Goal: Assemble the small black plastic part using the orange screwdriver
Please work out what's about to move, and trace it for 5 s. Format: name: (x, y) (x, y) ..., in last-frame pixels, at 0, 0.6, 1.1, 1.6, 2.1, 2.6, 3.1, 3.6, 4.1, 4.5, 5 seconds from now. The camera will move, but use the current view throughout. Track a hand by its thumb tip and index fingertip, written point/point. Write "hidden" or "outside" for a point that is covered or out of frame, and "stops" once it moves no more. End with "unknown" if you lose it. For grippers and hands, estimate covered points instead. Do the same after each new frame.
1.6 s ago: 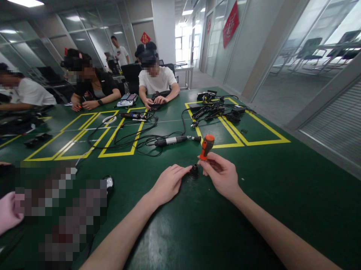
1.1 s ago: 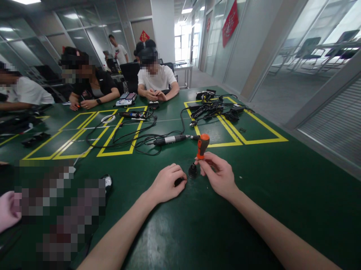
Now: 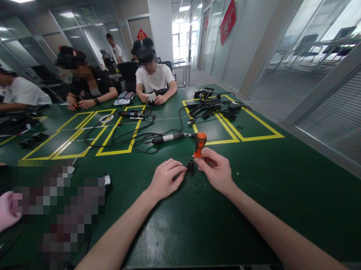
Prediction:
orange and black screwdriver: (200, 145) (199, 144) (203, 143) (204, 144) (198, 144) (199, 143) (202, 145) (202, 143) (201, 143) (203, 144) (206, 138)
right hand: (194, 159)/(194, 161) (195, 158)/(193, 154) (197, 158)/(195, 156) (194, 159)/(198, 158) (194, 159)/(194, 153) (196, 157)/(196, 154) (194, 159)/(197, 152) (194, 158)/(194, 152) (197, 158)/(198, 150) (196, 159)/(197, 151) (199, 154)/(202, 146)

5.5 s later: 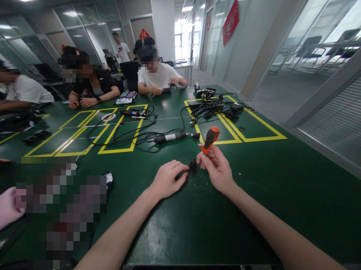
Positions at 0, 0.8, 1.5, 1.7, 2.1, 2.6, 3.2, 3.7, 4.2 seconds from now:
right hand: (201, 155)/(198, 147) (197, 157)/(197, 147) (199, 158)/(201, 147) (199, 156)/(202, 149) (198, 157)/(200, 147) (200, 157)/(201, 147) (199, 157)/(200, 157) (201, 155)/(197, 157) (197, 157)/(200, 155)

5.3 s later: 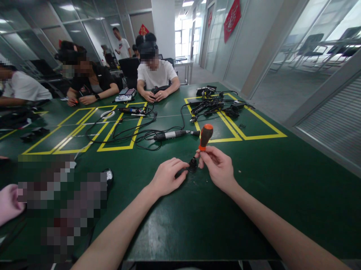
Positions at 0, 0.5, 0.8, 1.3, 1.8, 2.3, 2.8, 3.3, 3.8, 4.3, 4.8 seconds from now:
orange and black screwdriver: (205, 138) (206, 139) (206, 138) (206, 138) (202, 141) (204, 138) (201, 141) (205, 137) (205, 137) (198, 140) (201, 141)
left hand: (186, 172)/(190, 170) (186, 172)/(189, 170) (186, 172)/(189, 170) (186, 171)/(189, 170) (185, 171)/(188, 169) (186, 171)/(189, 169) (186, 171)/(190, 169) (185, 171)/(189, 169) (191, 172)/(190, 161) (193, 173)/(195, 159) (191, 170)/(192, 160)
right hand: (200, 152)/(197, 153) (198, 153)/(200, 153) (201, 152)/(197, 152) (199, 152)/(197, 154) (197, 154)/(202, 149) (197, 154)/(202, 145) (194, 155)/(197, 147) (198, 154)/(200, 144) (198, 153)/(198, 145) (197, 155)/(197, 145) (194, 155)/(198, 155)

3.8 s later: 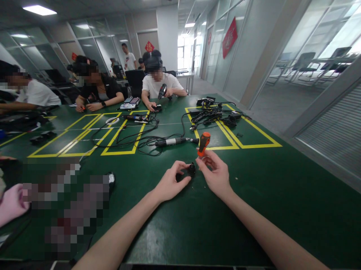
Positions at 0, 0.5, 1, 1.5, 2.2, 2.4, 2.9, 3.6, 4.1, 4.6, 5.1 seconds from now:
orange and black screwdriver: (204, 144) (197, 147) (200, 148) (204, 147) (207, 147) (206, 148) stops
left hand: (190, 178)/(189, 167) (192, 179)/(194, 166) (190, 176)/(192, 166) (191, 176)/(193, 168) (190, 176)/(194, 167) (189, 174)/(193, 167) (181, 167)/(189, 160) (176, 158)/(183, 159) (167, 154)/(186, 155) (169, 155)/(187, 156) (174, 156)/(188, 159)
right hand: (197, 159)/(197, 152) (196, 161)/(196, 151) (193, 161)/(197, 161) (197, 159)/(196, 159) (198, 159)/(199, 159) (196, 159)/(199, 160) (198, 158)/(197, 156) (198, 158)/(198, 158) stops

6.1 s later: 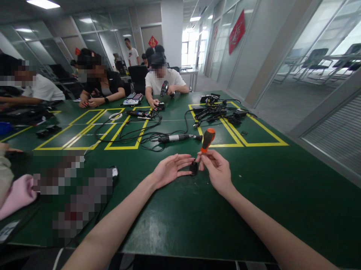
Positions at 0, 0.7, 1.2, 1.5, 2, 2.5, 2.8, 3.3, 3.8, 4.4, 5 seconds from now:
left hand: (178, 155)/(190, 157) (176, 153)/(188, 156) (177, 153)/(188, 156) (177, 153)/(189, 156) (177, 153)/(188, 156) (177, 153)/(188, 156) (176, 153)/(188, 156) (179, 155)/(189, 157) (191, 173)/(195, 167) (193, 176)/(195, 170) (197, 175)/(194, 171)

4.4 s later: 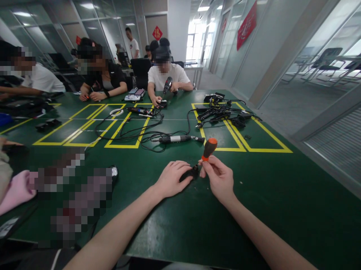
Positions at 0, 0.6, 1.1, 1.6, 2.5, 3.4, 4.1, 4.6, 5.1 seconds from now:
orange and black screwdriver: (209, 150) (206, 151) (211, 149) (210, 149) (210, 149) (200, 147) (194, 146) (198, 148) (199, 152)
left hand: (193, 179)/(196, 173) (198, 178)/(195, 173) (196, 178)/(194, 165) (192, 175)/(192, 169) (194, 175)/(192, 169) (187, 176)/(191, 161) (191, 147)/(202, 128) (204, 149)/(204, 144) (210, 151)/(197, 151)
right hand: (203, 160)/(200, 164) (201, 161)/(199, 164) (204, 160)/(204, 162) (202, 162)/(203, 162) (203, 162)/(201, 163) (199, 163)/(199, 146) (197, 166)/(194, 158) (196, 175)/(186, 164) (195, 175)/(191, 170)

